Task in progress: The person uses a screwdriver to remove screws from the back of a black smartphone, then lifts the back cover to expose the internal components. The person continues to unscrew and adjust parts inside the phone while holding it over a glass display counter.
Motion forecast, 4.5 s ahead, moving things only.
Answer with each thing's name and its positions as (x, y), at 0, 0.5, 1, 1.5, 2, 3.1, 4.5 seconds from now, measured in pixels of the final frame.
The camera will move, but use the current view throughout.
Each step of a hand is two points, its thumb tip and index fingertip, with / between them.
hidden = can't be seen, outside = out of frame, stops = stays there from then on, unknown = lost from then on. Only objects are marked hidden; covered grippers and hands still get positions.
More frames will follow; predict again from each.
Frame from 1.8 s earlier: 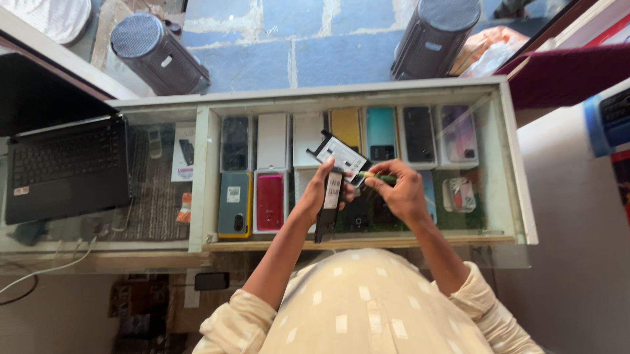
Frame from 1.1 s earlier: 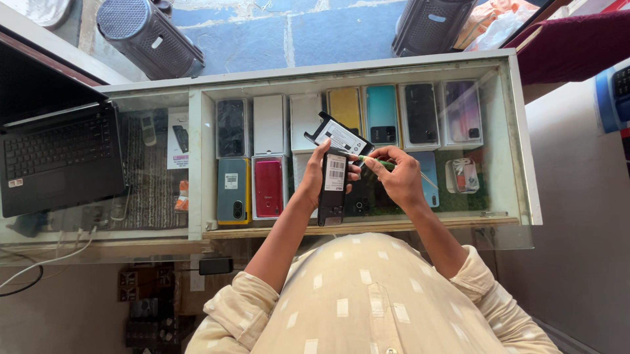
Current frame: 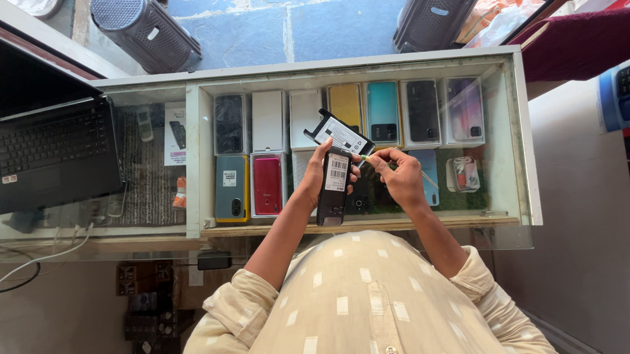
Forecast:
black smartphone with barcode label: (335, 187) (340, 190) (339, 191) (339, 194) (338, 191) (335, 202) (335, 192)
green and yellow screwdriver: (374, 161) (365, 159) (363, 161) (363, 151) (368, 149) (368, 148) (354, 159)
left hand: (328, 139)/(357, 159) (341, 143)/(359, 164) (342, 146)/(357, 164) (344, 147)/(361, 170) (345, 147)/(359, 164) (350, 150)/(359, 165) (340, 143)/(357, 165)
right hand: (372, 158)/(372, 157) (353, 159)/(358, 154) (350, 161)/(355, 156) (352, 164)/(359, 163) (354, 157)/(356, 160) (354, 154)/(357, 159) (354, 166)/(355, 154)

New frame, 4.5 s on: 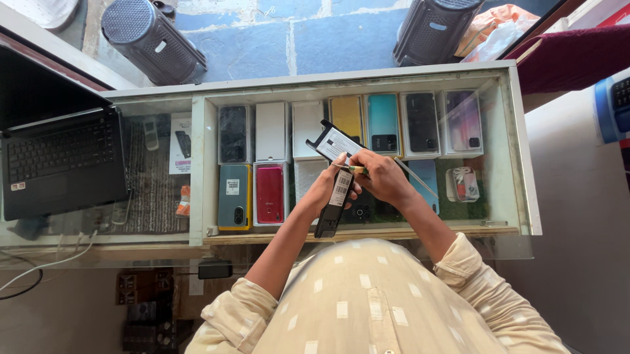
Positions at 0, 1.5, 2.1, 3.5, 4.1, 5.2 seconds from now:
black smartphone with barcode label: (336, 202) (336, 200) (334, 197) (315, 203) (316, 206) (347, 201)
green and yellow screwdriver: (354, 169) (363, 173) (364, 168) (389, 201) (373, 196) (380, 170)
left hand: (341, 154)/(357, 175) (341, 152)/(360, 173) (320, 154)/(348, 166) (286, 167)/(327, 166) (287, 169)/(327, 168) (306, 179)/(349, 167)
right hand: (354, 176)/(356, 165) (358, 174)/(363, 165) (363, 168)/(367, 165) (381, 204)/(385, 202) (373, 196)/(375, 194) (380, 175)/(381, 170)

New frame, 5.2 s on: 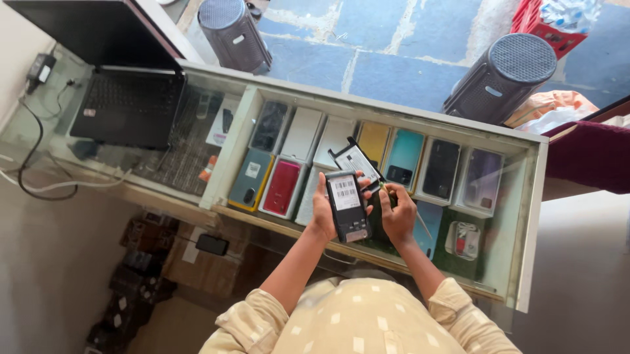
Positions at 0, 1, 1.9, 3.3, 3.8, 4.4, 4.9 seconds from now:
black smartphone with barcode label: (348, 206) (345, 189) (344, 195) (346, 214) stops
green and yellow screwdriver: (386, 189) (393, 204) (386, 191) (387, 205) (381, 210) stops
left hand: (318, 175)/(359, 176) (325, 155)/(368, 171) (329, 162)/(368, 175) (345, 189)/(365, 201) (345, 189)/(362, 203) stops
right hand: (384, 192)/(387, 190) (395, 209)/(400, 204) (388, 190)/(392, 187) (380, 200)/(387, 203) (375, 208)/(382, 208) (372, 211)/(379, 208) (375, 210)/(382, 213)

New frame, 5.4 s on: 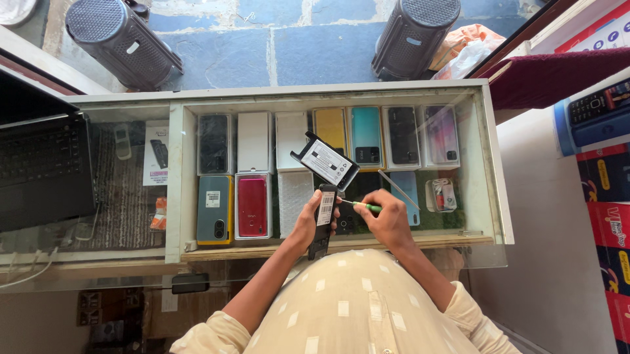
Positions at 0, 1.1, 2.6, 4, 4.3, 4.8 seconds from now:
black smartphone with barcode label: (323, 221) (323, 220) (319, 210) (321, 210) (319, 209) (322, 200)
left hand: (317, 191)/(339, 202) (318, 190)/(339, 202) (315, 182)/(336, 192) (316, 184)/(336, 194) (311, 180)/(335, 189) (304, 168)/(337, 181)
right hand: (357, 205)/(366, 206) (356, 202)/(365, 206) (359, 197)/(366, 183) (360, 194)/(361, 194) (362, 202)/(368, 195) (367, 203)/(372, 202)

